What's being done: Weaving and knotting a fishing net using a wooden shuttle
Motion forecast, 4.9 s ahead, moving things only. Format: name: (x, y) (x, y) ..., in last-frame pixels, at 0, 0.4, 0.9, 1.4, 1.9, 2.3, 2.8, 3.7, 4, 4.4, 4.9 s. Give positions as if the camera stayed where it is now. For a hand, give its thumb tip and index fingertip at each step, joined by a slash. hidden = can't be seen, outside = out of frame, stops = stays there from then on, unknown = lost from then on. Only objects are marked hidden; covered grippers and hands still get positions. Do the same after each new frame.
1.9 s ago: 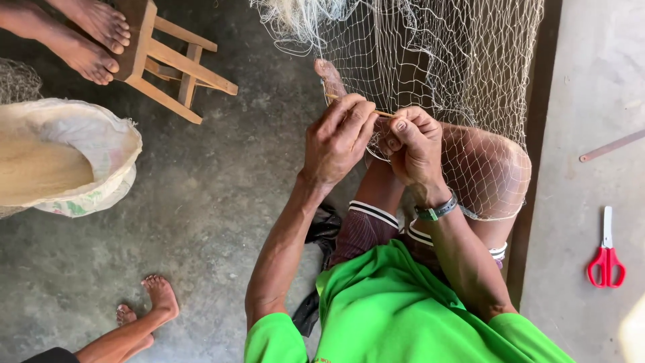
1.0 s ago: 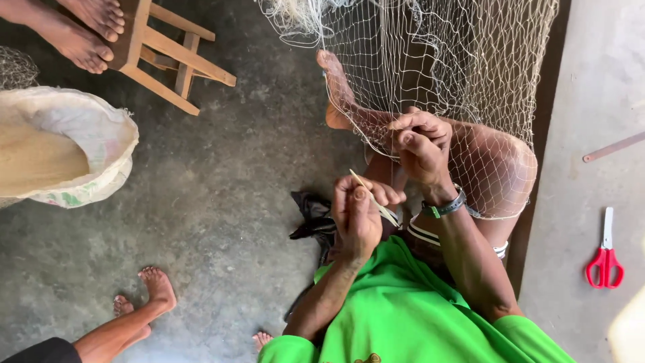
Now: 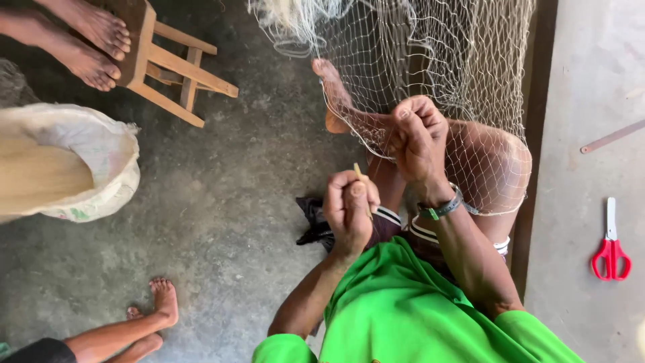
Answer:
wooden netting shuttle: (363, 190) (323, 174) hidden hidden hidden hidden hidden hidden hidden hidden hidden
rusty hacksaw blade: (615, 136) (615, 136) (615, 136) (615, 136) (486, 50) hidden hidden hidden hidden hidden (382, 105)
white fishing net: (435, 86) (436, 85) (437, 85) (343, 57) (262, 105) (428, 72) (430, 74) (428, 73) (430, 75) (427, 73) (428, 68)
left hand: (359, 185)/(366, 177) (311, 175)/(322, 169) (366, 194)/(372, 191) (398, 222)/(394, 199) (534, 69)/(531, 69) (604, 145)/(621, 128) (438, 180)/(441, 168) (381, 117)/(379, 103) (379, 109)/(382, 107) (372, 114)/(373, 106) (382, 106)/(388, 92)
right hand: (401, 110)/(399, 117) (434, 105)/(407, 99) (411, 122)/(411, 104) (312, 122)/(305, 106) (318, 133)/(312, 116) (402, 103)/(395, 79) (403, 116)/(396, 91) (399, 118)/(390, 111) (393, 119)/(396, 111) (400, 111)/(398, 93) (400, 111)/(397, 107)

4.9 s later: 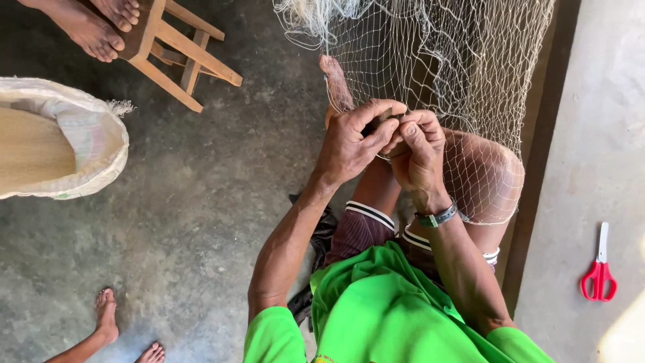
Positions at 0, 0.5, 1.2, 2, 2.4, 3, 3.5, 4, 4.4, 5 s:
rusty hacksaw blade: (395, 117) (386, 118) (374, 120) hidden hidden hidden hidden (380, 106) (407, 100) (411, 101)
white fishing net: (441, 86) (441, 89) (443, 87) (445, 91) (442, 87) (443, 93) (441, 96) (453, 68) (450, 73) (450, 74)
left hand: (393, 117)/(401, 105) (396, 111)/(405, 106) (379, 127)/(376, 126) (360, 138)/(377, 134) (401, 144)/(380, 121) (382, 121)/(383, 148) (378, 122)/(373, 153) (375, 117)/(379, 120) (394, 108)/(401, 103) (430, 125)/(402, 106)
right hand: (408, 125)/(405, 120) (408, 119)/(405, 118) (399, 130)/(400, 111) (394, 132)/(393, 128) (397, 125)/(390, 123) (393, 131)/(387, 129) (390, 132)/(384, 128) (461, 101)/(458, 97) (464, 103)/(457, 101) (449, 110)/(444, 111)

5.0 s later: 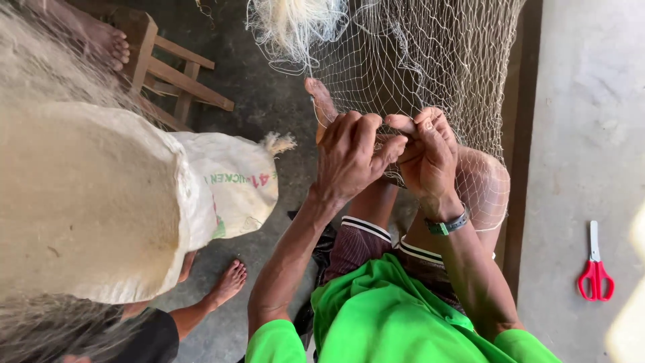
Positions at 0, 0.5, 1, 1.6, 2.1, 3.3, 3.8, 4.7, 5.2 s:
rusty hacksaw blade: (382, 118) (387, 118) hidden hidden hidden hidden (491, 237) (549, 188) (569, 173)
white fishing net: (421, 89) (419, 96) (420, 100) (419, 103) (419, 99) (419, 105) (426, 96) (417, 100) (415, 110)
left hand: (406, 139)/(378, 123) (376, 124)/(380, 134) (379, 124)/(382, 150) (344, 119)/(337, 115) (382, 146)/(370, 132) (362, 129)/(361, 158) (471, 222)/(455, 225) (579, 210)/(579, 221) (600, 188)/(628, 183)
right hand: (426, 122)/(422, 123) (421, 120)/(417, 119) (390, 132)/(402, 114) (386, 133)/(393, 112) (382, 134)/(385, 115) (373, 137)/(376, 120) (417, 116)/(400, 109) (428, 121)/(406, 110) (429, 120)/(407, 102)

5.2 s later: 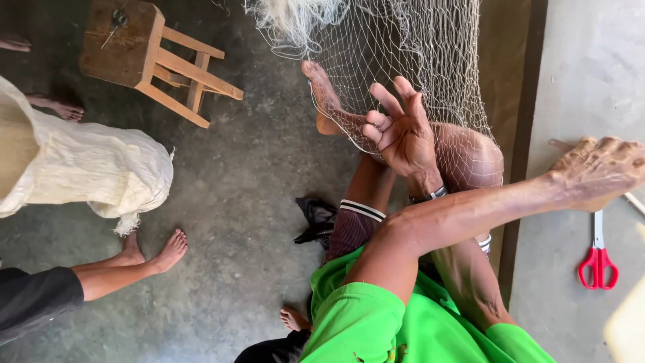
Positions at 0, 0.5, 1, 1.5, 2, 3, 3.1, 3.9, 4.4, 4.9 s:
wooden netting shuttle: (635, 203) (635, 203) (505, 207) (340, 212) (307, 124) (297, 105) (290, 103) (294, 113) (304, 110) (324, 121)
white fishing net: (405, 86) (244, 92) (382, 82) (411, 77) (401, 82) (409, 82) (406, 80) (408, 78) (405, 83) (409, 77)
left hand: (609, 167)/(640, 161) (474, 87)/(495, 81) (607, 215)/(605, 235) (299, 233)/(335, 209) (313, 136)/(317, 128) (312, 104)/(312, 109) (309, 104)/(309, 109) (312, 114)/(311, 117) (322, 115)/(320, 118) (317, 126)/(318, 120)
right hand: (419, 96)/(397, 79) (293, 106)/(270, 101) (380, 115)/(370, 96) (395, 103)/(389, 98) (411, 97)/(402, 102) (359, 100)/(356, 89) (353, 106)/(350, 96) (377, 98)/(379, 96) (372, 118)/(362, 106) (403, 109)/(396, 109)

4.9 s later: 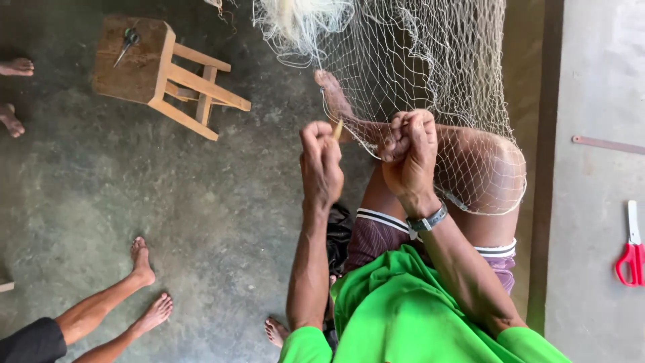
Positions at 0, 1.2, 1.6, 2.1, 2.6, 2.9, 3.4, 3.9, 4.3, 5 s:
wooden netting shuttle: (338, 132) (362, 117) (338, 126) (371, 130) (358, 118) (339, 123) (346, 122) (357, 123) (360, 120) (381, 123)
left hand: (331, 138)/(331, 131) (367, 119)/(367, 110) (331, 121)/(334, 121) (374, 121)/(378, 123) (360, 131)/(365, 134) (362, 130)/(366, 128) (374, 128)/(377, 126) (387, 124)/(389, 120) (380, 120)/(379, 122) (374, 116)/(373, 119)
right hand: (418, 117)/(410, 118) (411, 126)/(411, 132) (414, 127)/(418, 131) (419, 119)/(426, 122) (391, 128)/(386, 114) (390, 126)/(384, 118) (394, 123)/(388, 116) (400, 120)/(394, 114) (398, 120)/(393, 115) (392, 121)/(390, 117)

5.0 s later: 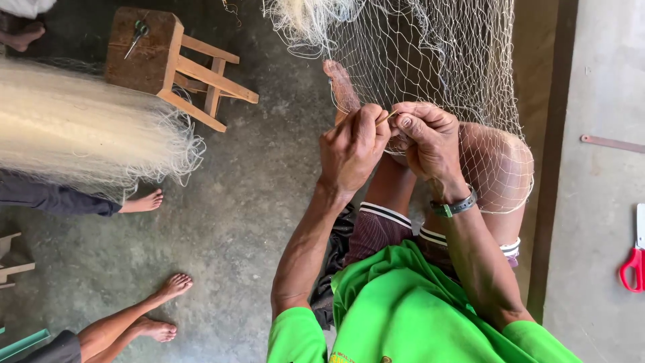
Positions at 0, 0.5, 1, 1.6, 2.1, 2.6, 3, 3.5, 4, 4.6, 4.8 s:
wooden netting shuttle: (387, 117) (387, 119) (382, 116) (377, 108) (387, 120) (407, 96) (394, 110) (381, 124) (386, 141) (393, 160) (399, 179)
white fishing net: (432, 86) (431, 86) (432, 87) (430, 76) (429, 73) (430, 80) stops
left hand: (379, 110)/(378, 114) (374, 110)/(376, 114) (373, 104)/(373, 110) (375, 117)/(381, 106) (377, 127)/(381, 121) (401, 105)/(396, 98) (349, 161)/(344, 154) (372, 130)/(375, 123) (411, 126)/(408, 113) (374, 139)/(379, 131) (389, 150)/(395, 149)
right hand: (400, 115)/(398, 111) (398, 117)/(397, 109) (395, 118)/(396, 110) (410, 113)/(406, 111) (410, 117)/(405, 118) (398, 121)/(393, 126) (409, 121)/(405, 124) (403, 121)/(402, 126) (397, 128)/(395, 133) (406, 124)/(403, 125) (406, 121)/(401, 122)

